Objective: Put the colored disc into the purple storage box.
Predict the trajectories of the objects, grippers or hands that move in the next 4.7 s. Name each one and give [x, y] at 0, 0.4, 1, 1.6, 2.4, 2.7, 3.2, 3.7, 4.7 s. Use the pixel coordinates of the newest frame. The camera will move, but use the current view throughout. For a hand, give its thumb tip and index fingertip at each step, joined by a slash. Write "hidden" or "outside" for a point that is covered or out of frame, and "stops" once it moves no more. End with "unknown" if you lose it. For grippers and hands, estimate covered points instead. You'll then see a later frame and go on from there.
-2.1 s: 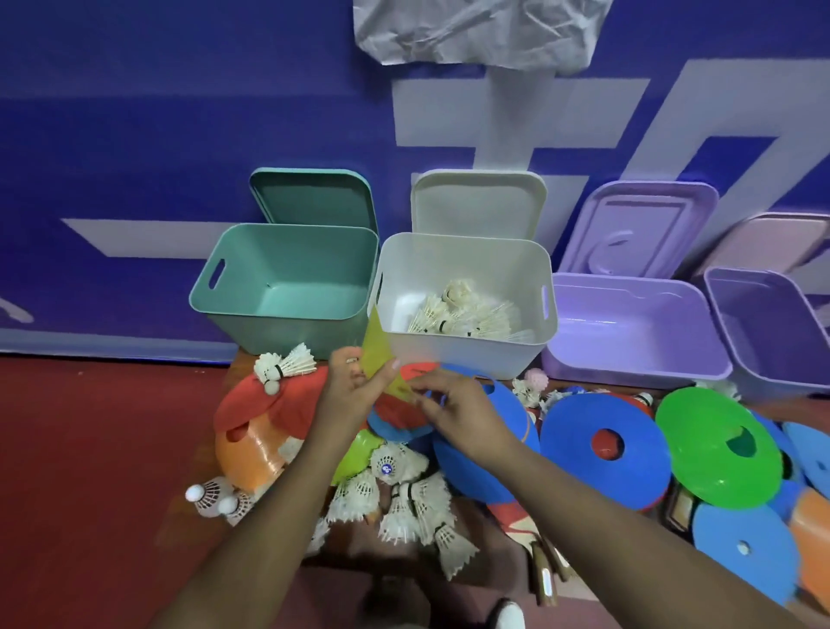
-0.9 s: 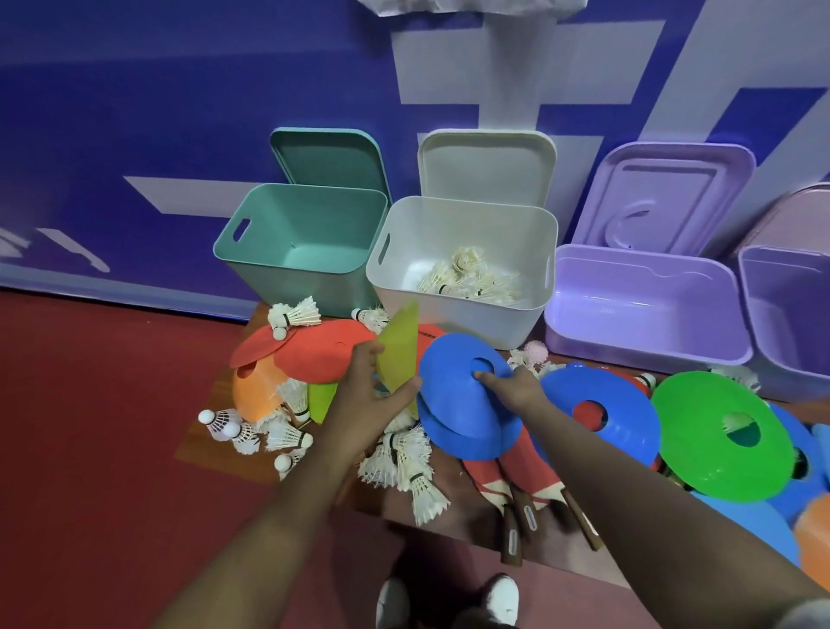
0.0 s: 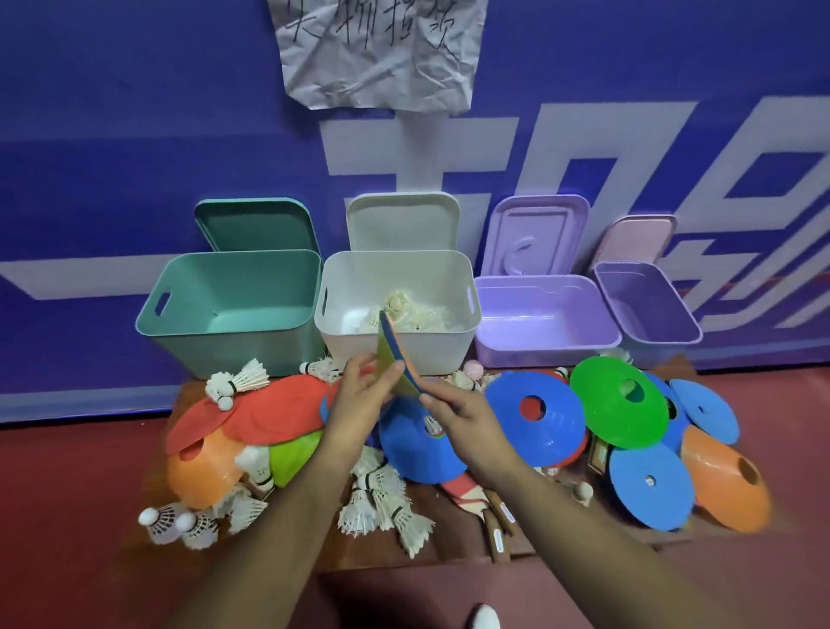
yellow-green disc cone: [389, 355] [433, 376] [486, 384] [502, 385] [575, 366] [574, 373] [560, 356] [563, 355] [570, 354]
blue disc cone: [534, 416] [534, 416] [531, 416] [516, 381] hidden hidden hidden hidden hidden
green disc cone: [620, 401] [620, 401] [620, 401] [620, 401] [620, 401] [618, 403] [591, 376] [581, 365] hidden
left hand: [403, 367]/[389, 357] [451, 400]/[426, 379] [518, 404]/[487, 383] [536, 381]/[514, 374] [619, 388]/[575, 366] [619, 395]/[573, 372] [593, 357]/[574, 353] [569, 368]/[559, 374] [551, 354]/[552, 347]
right hand: [423, 399]/[409, 380] [465, 429]/[457, 412] [554, 432]/[575, 446] [554, 406]/[541, 395] [647, 399]/[670, 410] [638, 392]/[658, 413] [614, 378]/[601, 366] [603, 397]/[587, 392] [654, 378]/[642, 340]

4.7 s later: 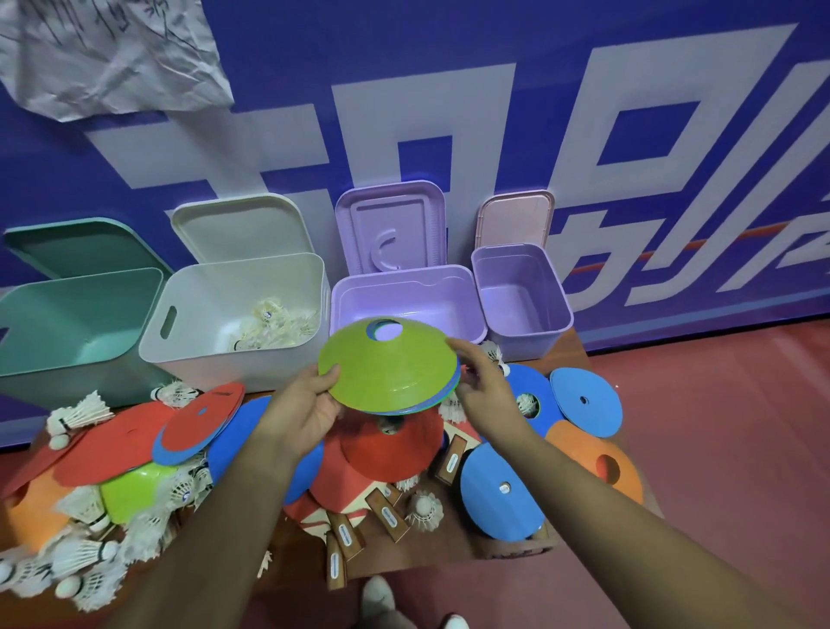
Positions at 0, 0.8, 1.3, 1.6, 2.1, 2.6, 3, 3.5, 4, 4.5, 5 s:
yellow-green disc cone: [388, 364] [425, 313] [433, 322] [439, 319] stops
light blue flat disc: [503, 490] [503, 490] [503, 490] [503, 490] [505, 487] [495, 466] [517, 397] [524, 399] [511, 376] [449, 351] [371, 326]
light blue flat disc: [586, 401] [586, 401] [586, 401] [586, 401] [586, 401] [586, 401] [582, 401] [572, 406] [589, 358] [453, 346] [372, 325]
left hand: [340, 372]/[353, 362] [407, 311]/[389, 314] [409, 329]/[398, 326] [405, 330]/[406, 327] [478, 483]/[468, 477] [480, 455]/[483, 447] [502, 392]/[498, 380] [515, 387]/[512, 380] [501, 362]/[505, 355] [420, 314]/[430, 321] [343, 314]/[338, 298]
right hand: [460, 387]/[450, 345] [454, 314]/[467, 305] [470, 320]/[466, 322] [481, 321]/[480, 317] [525, 461]/[529, 447] [536, 449]/[532, 446] [596, 400]/[622, 402] [599, 412]/[614, 416] [634, 351]/[646, 348] [488, 332]/[487, 323] [394, 330]/[406, 327]

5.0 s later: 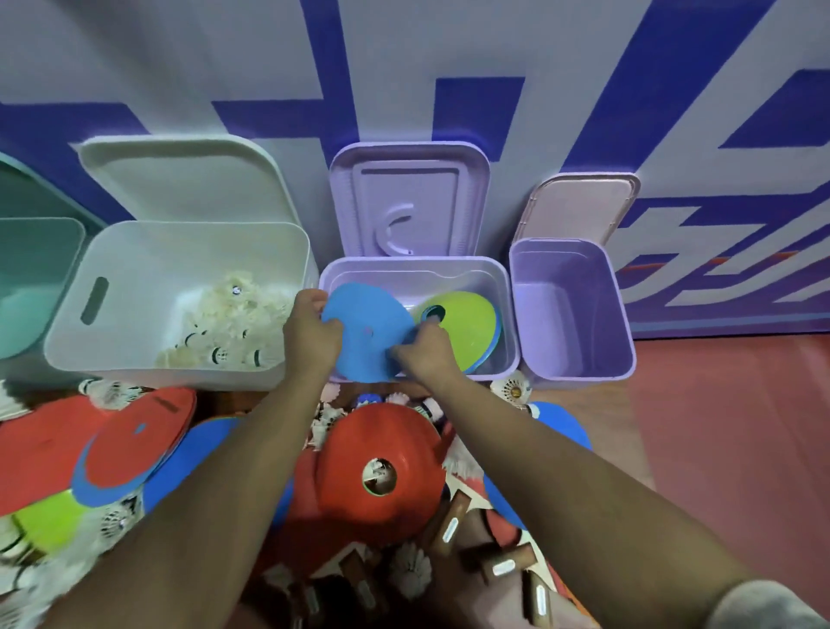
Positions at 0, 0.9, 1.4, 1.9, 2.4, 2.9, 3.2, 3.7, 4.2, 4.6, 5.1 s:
red disc cone: [380, 472] [382, 468] [419, 462] [544, 462] [577, 483] [580, 488] [623, 506] [530, 480] [453, 462] [431, 400] [446, 306]
orange disc cone: [618, 563] [618, 563] [618, 563] [618, 563] [613, 553] [630, 549] [655, 517] [598, 499] [534, 484] [482, 418] [495, 280]
left hand: [330, 326]/[325, 298] [381, 505]/[381, 472] [393, 498]/[401, 474] [607, 507]/[561, 477] [619, 524]/[608, 504] [624, 534]/[603, 500] [706, 586]/[630, 499] [579, 534]/[549, 498] [491, 483]/[464, 472] [472, 437]/[429, 410] [458, 368]/[425, 295]
right hand: [397, 352]/[412, 345] [407, 487]/[405, 453] [468, 457]/[457, 458] [578, 562]/[559, 527] [638, 558]/[669, 557] [672, 548]/[669, 565] [718, 521]/[697, 527] [644, 502]/[622, 484] [583, 462]/[535, 435] [500, 410]/[478, 407] [480, 313]/[483, 299]

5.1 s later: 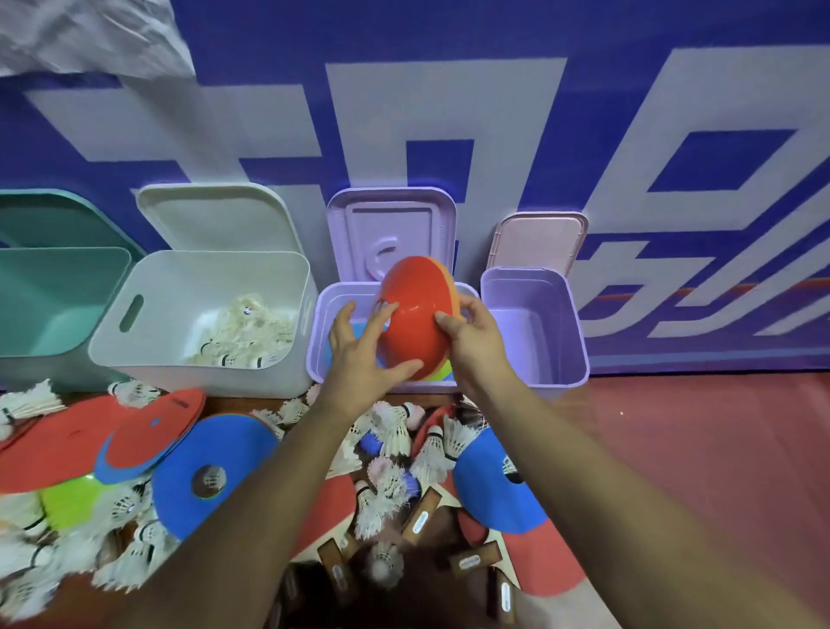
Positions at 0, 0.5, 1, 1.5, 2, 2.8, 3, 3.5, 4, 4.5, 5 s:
red disc cone: [415, 315] [431, 343] [430, 346] [430, 346] [430, 346] [430, 346] [430, 346] hidden hidden hidden hidden
blue disc cone: [501, 481] [501, 481] [501, 481] [511, 469] [505, 467] [514, 444] [480, 414] [425, 342] stops
white shuttlecock: hidden hidden hidden hidden hidden hidden hidden [438, 472] [438, 472] [441, 461] [428, 446]
white shuttlecock: hidden hidden hidden hidden hidden hidden hidden [506, 473] [506, 473] [503, 472] [481, 436]
left hand: [419, 362]/[394, 303] [417, 372]/[412, 325] [438, 408]/[443, 408] [492, 488]/[478, 476] [479, 488]/[466, 460] [471, 448]/[470, 433] [426, 422]/[417, 409] [401, 328]/[378, 330] [388, 337]/[381, 330] [457, 459]/[441, 444] [427, 427]/[425, 408]
right hand: [438, 318]/[441, 307] [460, 345]/[457, 342] [531, 421]/[526, 421] [540, 479]/[558, 481] [520, 462]/[539, 469] [585, 456]/[571, 459] [559, 438]/[553, 427] [475, 348]/[480, 334] [472, 363]/[467, 359] [505, 459]/[517, 446] [493, 450]/[497, 447]

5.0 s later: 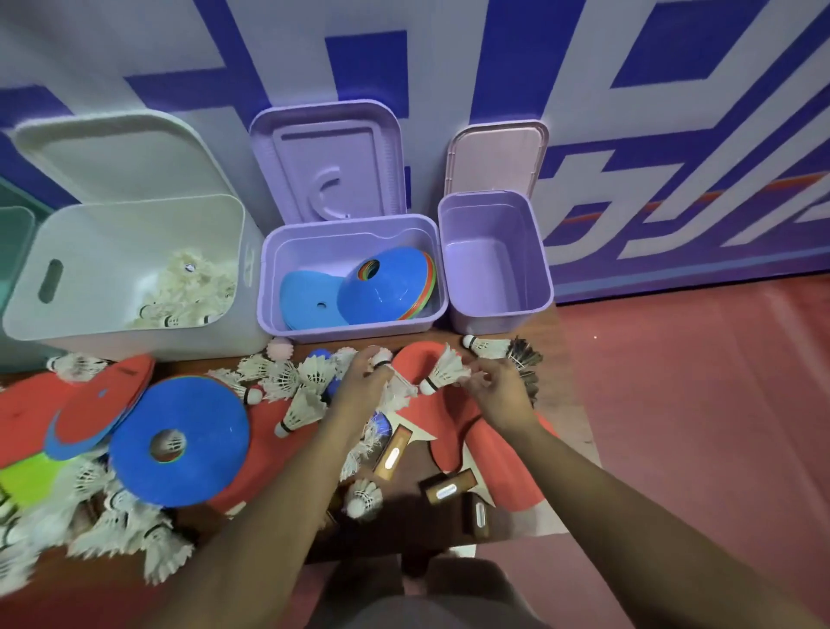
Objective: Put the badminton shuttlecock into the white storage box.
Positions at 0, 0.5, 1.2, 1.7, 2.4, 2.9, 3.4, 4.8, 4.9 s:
white shuttlecock: [393, 386] [408, 366] [402, 376] [405, 371] [426, 370] [418, 373] [275, 367] hidden hidden
white shuttlecock: [447, 371] [425, 354] [422, 367] [419, 361] [440, 362] [431, 361] [290, 351] hidden hidden
black shuttlecock: [528, 384] [528, 384] [528, 384] [528, 384] [511, 385] [477, 333] [313, 325] [228, 255] [228, 255]
left hand: [389, 367]/[386, 348] [393, 367]/[399, 360] [403, 381]/[402, 354] [405, 379]/[400, 347] [437, 388]/[424, 351] [431, 389]/[415, 351] [287, 414]/[265, 333] [176, 437]/[183, 417] [216, 466]/[220, 446]
right hand: [459, 383]/[462, 379] [442, 364]/[441, 356] [448, 368]/[444, 356] [437, 364]/[434, 334] [522, 382]/[536, 388] [512, 335]/[503, 330] [317, 339]/[323, 346] [282, 424]/[292, 401] [314, 456]/[327, 432]

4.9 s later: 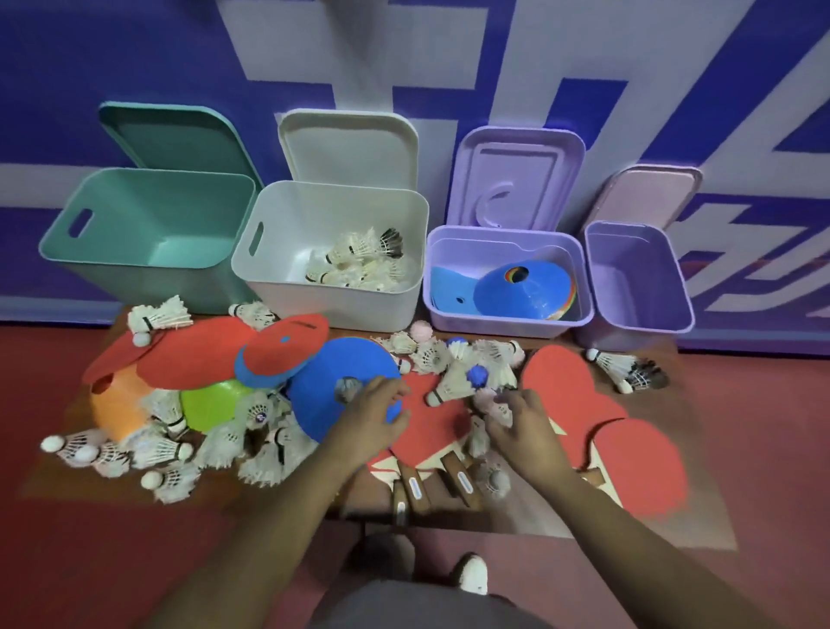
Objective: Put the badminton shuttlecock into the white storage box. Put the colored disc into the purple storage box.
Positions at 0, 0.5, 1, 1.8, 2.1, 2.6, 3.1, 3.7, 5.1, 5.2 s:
white shuttlecock: [451, 385] [449, 379] [450, 401] [491, 430] [472, 382] [443, 367] [471, 371] [442, 373] hidden hidden
white shuttlecock: [492, 479] [494, 478] [513, 459] [499, 419] [471, 366] [450, 361] [471, 370] [447, 367] hidden hidden
white shuttlecock: [499, 353] [499, 353] [499, 353] [499, 353] [499, 353] [511, 356] [485, 362] [459, 358] hidden hidden
left hand: [406, 413]/[407, 397] [440, 391]/[432, 369] [461, 422]/[454, 393] [504, 454]/[511, 416] [482, 409]/[471, 373] [454, 393]/[439, 354] [480, 396]/[472, 350] [450, 402]/[437, 357] [311, 270]/[311, 248] [304, 292]/[308, 278]
right hand: [487, 422]/[493, 405] [505, 480]/[512, 460] [532, 449]/[536, 444] [512, 415]/[499, 373] [523, 353]/[526, 343] [527, 343]/[530, 348] [506, 345]/[496, 333] [523, 396]/[529, 399] [358, 273]/[366, 258] [362, 288]/[365, 280]

